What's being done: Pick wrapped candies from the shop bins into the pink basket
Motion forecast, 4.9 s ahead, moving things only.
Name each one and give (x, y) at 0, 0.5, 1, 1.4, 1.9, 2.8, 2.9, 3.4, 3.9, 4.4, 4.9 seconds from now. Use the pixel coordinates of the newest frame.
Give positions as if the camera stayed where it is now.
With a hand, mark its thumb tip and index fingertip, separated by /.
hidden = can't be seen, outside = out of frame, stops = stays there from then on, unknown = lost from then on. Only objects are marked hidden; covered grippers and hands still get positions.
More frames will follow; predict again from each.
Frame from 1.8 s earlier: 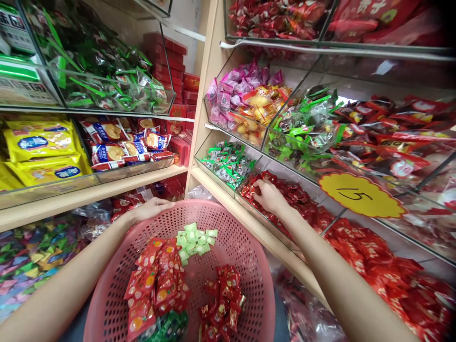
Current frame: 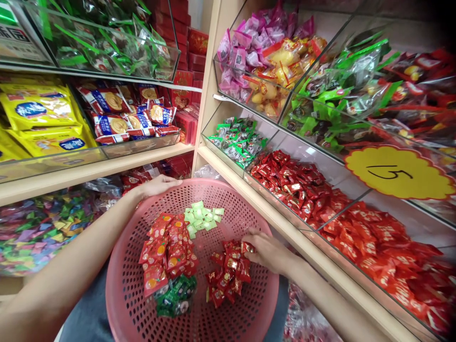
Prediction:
small red wrapped candy: (247, 248) (236, 261) hidden hidden hidden hidden hidden hidden hidden hidden hidden
small red wrapped candy: hidden hidden hidden hidden hidden (252, 210) (243, 226) (233, 260) hidden hidden hidden
right hand: (249, 254)/(245, 251) (238, 270)/(237, 262) (246, 249)/(244, 247) (243, 231)/(244, 229) (275, 175)/(283, 166) (251, 214)/(250, 196) (242, 232)/(239, 210) (236, 282)/(234, 266) (235, 284)/(236, 271) (281, 175)/(281, 172) (270, 176)/(275, 171)

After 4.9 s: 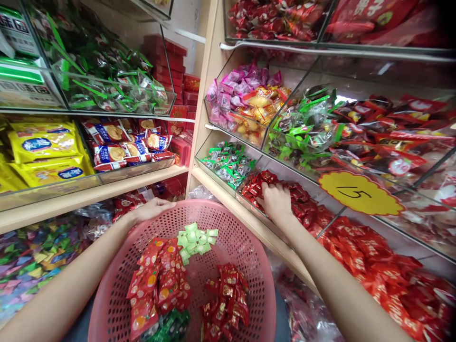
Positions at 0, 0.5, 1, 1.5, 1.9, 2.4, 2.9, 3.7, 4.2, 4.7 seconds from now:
small red wrapped candy: hidden hidden (261, 202) (233, 279) (236, 286) hidden hidden hidden hidden hidden
right hand: (260, 196)/(265, 191) (261, 194)/(262, 196) (262, 202)/(259, 200) (240, 287)/(236, 289) (242, 290)/(241, 295) (245, 289)/(244, 287) (242, 284)/(242, 288) (210, 275)/(217, 254) (205, 320)/(210, 283) (206, 330)/(207, 297)

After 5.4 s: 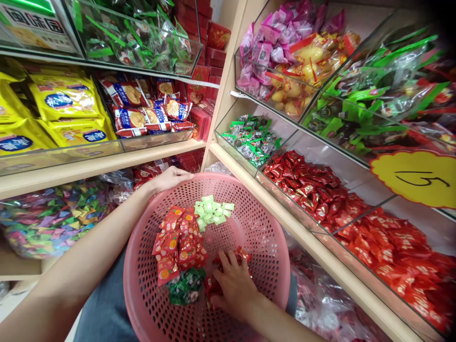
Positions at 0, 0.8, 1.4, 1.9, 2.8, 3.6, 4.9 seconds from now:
small red wrapped candy: hidden hidden hidden hidden (272, 168) (283, 182) (214, 271)
right hand: (210, 300)/(211, 273) (213, 273)/(208, 276) (229, 254)/(232, 252) (267, 183)/(260, 182) (270, 172)/(270, 164) (284, 188)/(286, 173) (215, 281)/(215, 272)

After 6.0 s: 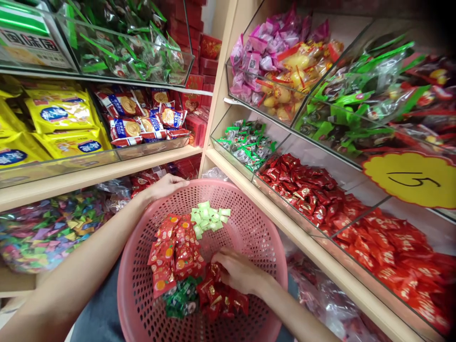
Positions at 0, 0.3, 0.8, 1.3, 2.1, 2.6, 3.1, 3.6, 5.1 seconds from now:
small red wrapped candy: hidden hidden hidden hidden hidden (259, 220) (220, 299) (231, 275) hidden
right hand: (223, 274)/(213, 270) (243, 230)/(231, 224) (266, 178)/(275, 183) (268, 181)/(272, 187) (271, 179)/(272, 182) (269, 218)/(268, 219) (233, 312)/(221, 316) (237, 279)/(226, 273) (298, 187)/(308, 177)

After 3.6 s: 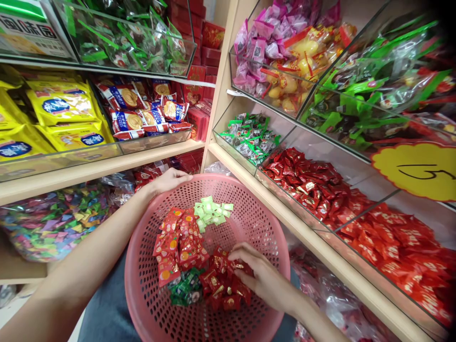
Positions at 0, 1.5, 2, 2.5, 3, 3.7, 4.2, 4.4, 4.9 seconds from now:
small red wrapped candy: hidden hidden (314, 180) (275, 207) (233, 272) (232, 277) (233, 277) (232, 279) hidden
right hand: (240, 270)/(229, 264) (302, 181)/(313, 171) (309, 177)/(313, 173) (270, 210)/(271, 198) (229, 277)/(229, 269) (228, 287)/(227, 278) (229, 286)/(227, 280) (231, 287)/(228, 281) (226, 292)/(223, 286)

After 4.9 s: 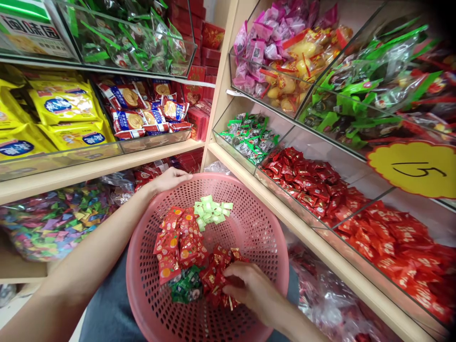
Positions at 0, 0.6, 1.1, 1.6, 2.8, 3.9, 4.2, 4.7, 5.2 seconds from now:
small red wrapped candy: hidden hidden hidden hidden (329, 171) (223, 279) (226, 275) (227, 271) (243, 269)
right hand: (226, 288)/(223, 283) (219, 315)/(219, 316) (288, 193)/(281, 192) (308, 191)/(303, 177) (324, 171)/(324, 165) (222, 286)/(218, 279) (225, 282)/(222, 275) (225, 278)/(223, 272) (243, 270)/(239, 272)

